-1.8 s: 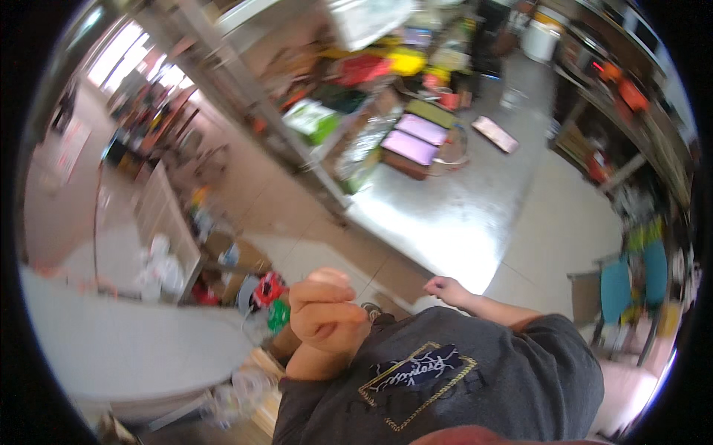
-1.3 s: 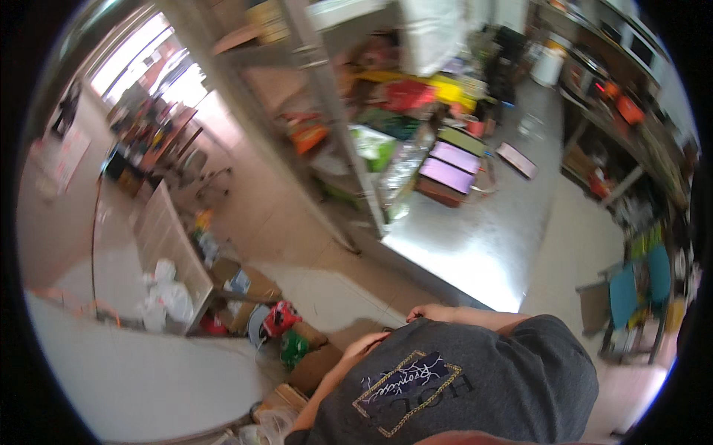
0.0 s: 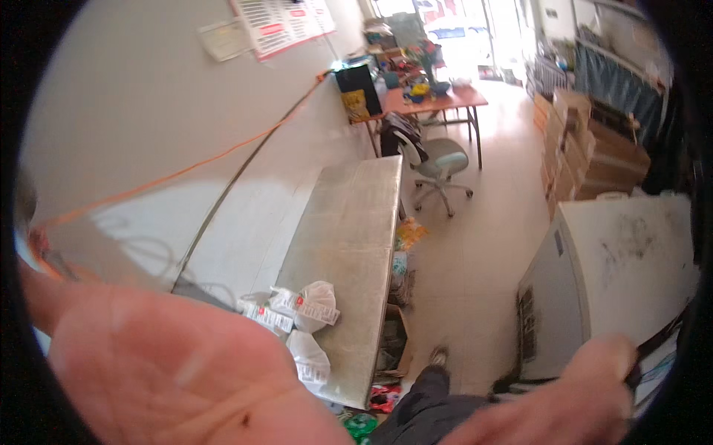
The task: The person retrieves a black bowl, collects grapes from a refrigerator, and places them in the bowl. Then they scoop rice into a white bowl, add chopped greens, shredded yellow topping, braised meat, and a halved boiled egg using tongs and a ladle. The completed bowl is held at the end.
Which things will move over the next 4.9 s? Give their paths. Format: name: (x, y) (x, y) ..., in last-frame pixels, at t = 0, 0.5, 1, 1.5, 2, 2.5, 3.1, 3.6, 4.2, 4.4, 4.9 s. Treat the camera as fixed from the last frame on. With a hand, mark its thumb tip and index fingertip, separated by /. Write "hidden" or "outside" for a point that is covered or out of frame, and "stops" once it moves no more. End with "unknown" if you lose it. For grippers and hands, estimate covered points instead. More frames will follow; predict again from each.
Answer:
black ribbed bowl: (440, 87) (440, 87) (440, 87) (440, 87) (440, 87) (440, 87) (441, 92) (456, 98) (478, 126) (474, 142) (474, 187)
left hand: (256, 372)/(198, 347) (408, 89)/(406, 71) (437, 53)/(439, 43) (437, 43)/(441, 36) (435, 81)/(436, 84) (460, 157)/(463, 159) (482, 160)/(485, 163) (465, 116)/(457, 122) (493, 147)/(484, 161) (491, 162)/(485, 182) (489, 204)/(492, 230)

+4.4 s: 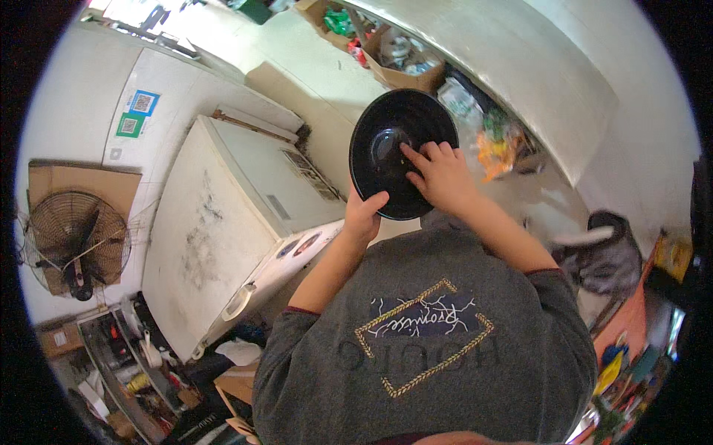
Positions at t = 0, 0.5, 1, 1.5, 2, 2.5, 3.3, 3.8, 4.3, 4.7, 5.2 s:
black ribbed bowl: (401, 154) (314, 48) (229, 32) (206, 8) outside outside (171, 23) (159, 33) (160, 17) (163, 19) (162, 12)
refrigerator door: hidden hidden hidden hidden hidden hidden (207, 5) (207, 5) (207, 5) (207, 5) (193, 7)
left hand: (383, 194)/(378, 161) (326, 103)/(313, 92) (244, 62)/(231, 71) (211, 28)/(200, 41) (195, 9)/(184, 22) outside (173, 36)/(177, 39) (163, 42)/(166, 45) (162, 25)/(166, 25) (166, 25)/(169, 26) (163, 18)/(167, 18)
right hand: (414, 176)/(406, 149) (356, 83)/(346, 77) (332, 22)/(330, 21) (302, 11)/(302, 13) outside outside outside/(215, 2) (179, 23)/(181, 25) (195, 4)/(195, 1) outside (181, 17)/(180, 16)

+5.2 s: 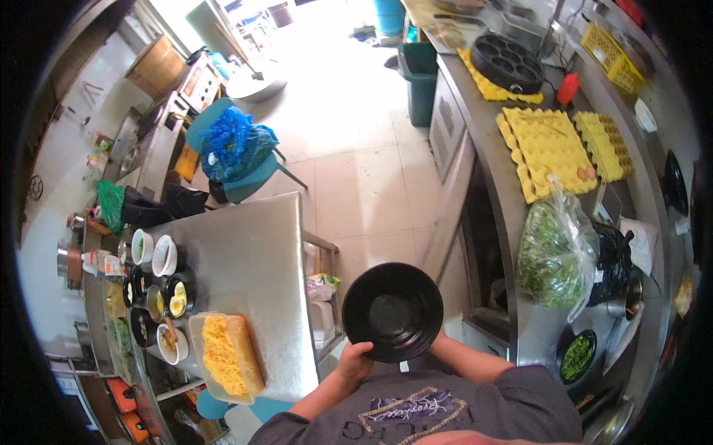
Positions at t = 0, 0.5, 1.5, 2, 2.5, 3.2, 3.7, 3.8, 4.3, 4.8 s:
black ribbed bowl: (392, 311) (425, 288) (443, 247) (443, 242) (449, 246) (450, 249) (454, 249) (454, 249) (456, 252) (459, 253)
refrigerator door: (448, 217) (408, 216) stops
white plastic bag: hidden (498, 288) (517, 287) (496, 268) stops
left hand: (372, 345)/(380, 324) (408, 311)/(407, 292) (435, 252)/(432, 246) (432, 247)/(430, 240) (439, 249)/(439, 245) (440, 252)/(439, 248) (444, 253)/(442, 246) (445, 253)/(442, 247) (447, 256)/(443, 246) (451, 257)/(446, 247)
right hand: (411, 330)/(411, 311) (435, 318)/(440, 307) (503, 287)/(513, 289) (479, 254)/(483, 252) (513, 288)/(522, 285) (516, 285)/(519, 282) (518, 292)/(521, 293) (516, 292)/(520, 294) (517, 282)/(517, 286) (516, 286)/(512, 287)

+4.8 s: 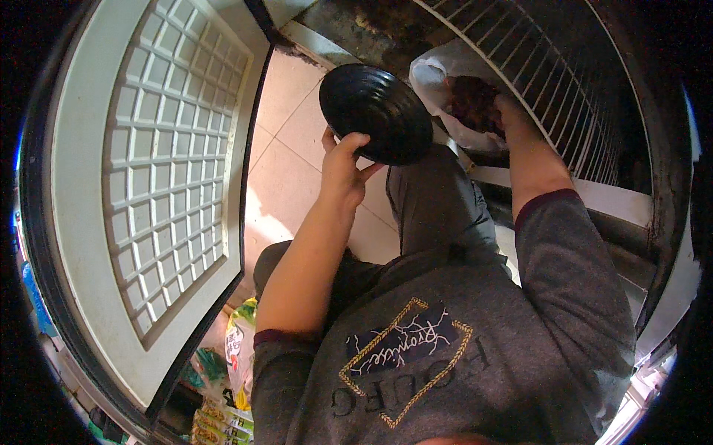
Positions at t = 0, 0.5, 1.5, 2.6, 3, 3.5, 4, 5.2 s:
black ribbed bowl: (375, 115) (400, 104) (372, 93) (372, 87) (366, 62) (386, 68) (397, 81) (411, 89)
white plastic bag: (457, 93) (457, 93) (474, 99) (463, 96) (462, 95) (455, 110) stops
large bunch of red grapes: (475, 103) (471, 103) (469, 98) (469, 98) (463, 87) (464, 93) (468, 96) (475, 99)
left hand: (366, 138)/(341, 121) (387, 130)/(363, 106) (354, 126)/(351, 106) (355, 120)/(351, 100) (359, 94)/(342, 77) (369, 105)/(357, 79) (380, 114)/(367, 89) (394, 117)/(382, 93)
right hand: (496, 96)/(491, 101) (492, 91)/(489, 94) (493, 134)/(496, 130) (477, 122)/(485, 114) (475, 126)/(483, 106) (481, 124)/(483, 108) (479, 120)/(483, 118) (473, 113)/(476, 115)

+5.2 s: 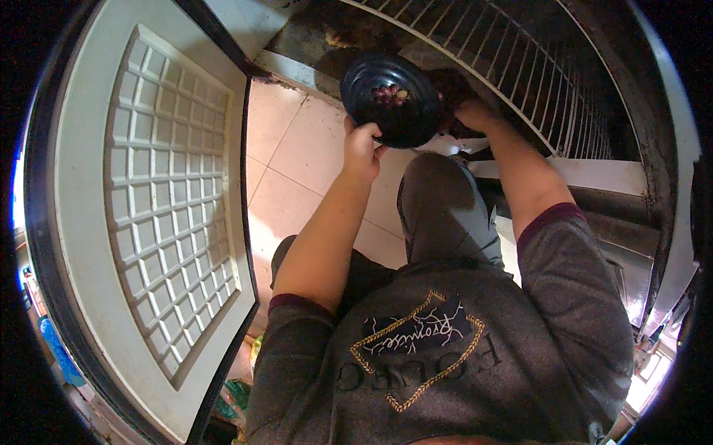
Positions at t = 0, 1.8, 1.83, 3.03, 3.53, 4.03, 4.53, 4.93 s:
black ribbed bowl: (390, 100) (379, 91) (378, 88) (364, 71) stops
large bunch of red grapes: (452, 100) (444, 102) (445, 101) (436, 98) (429, 97) (432, 93) (434, 97) (430, 99)
left hand: (378, 131)/(362, 108) (372, 124)/(347, 95) (371, 123)/(347, 94) (447, 98)/(440, 96) (452, 109)/(450, 100) (444, 114)/(449, 107) (449, 119)/(455, 108) (442, 113)/(444, 105)
right hand: (456, 110)/(460, 111) (478, 78)/(486, 80) (478, 78)/(485, 79) (450, 99)/(450, 108) (460, 96)/(457, 98) (459, 103)/(461, 102) (464, 110)/(466, 113) (468, 107)/(471, 111)

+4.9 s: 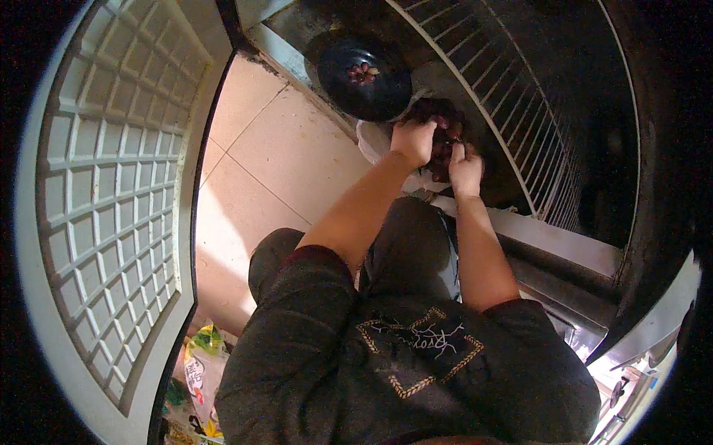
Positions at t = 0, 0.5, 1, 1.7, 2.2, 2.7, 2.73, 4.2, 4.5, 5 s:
white plastic bag: (412, 145) (412, 145) (412, 145) (433, 129) (417, 145) (437, 136) (437, 136) (433, 129) stops
cluster of red grapes: (446, 139) (457, 132) (387, 82) (367, 86) stops
left hand: (426, 140)/(430, 132) (423, 139)/(421, 119) (386, 139)/(374, 123) (359, 123)/(360, 122) (365, 121)/(361, 117) (392, 125)/(388, 125) (394, 125)/(390, 124) (431, 154)/(422, 154) (426, 158)/(423, 159) (428, 147)/(427, 149)
right hand: (455, 142)/(455, 146) (482, 116)/(485, 118) (408, 58)/(409, 64) (370, 133)/(370, 127) (407, 104)/(407, 94) (446, 155)/(450, 147) (445, 156)/(449, 149) (427, 168)/(432, 164) (426, 170)/(434, 165) (430, 153)/(429, 160)

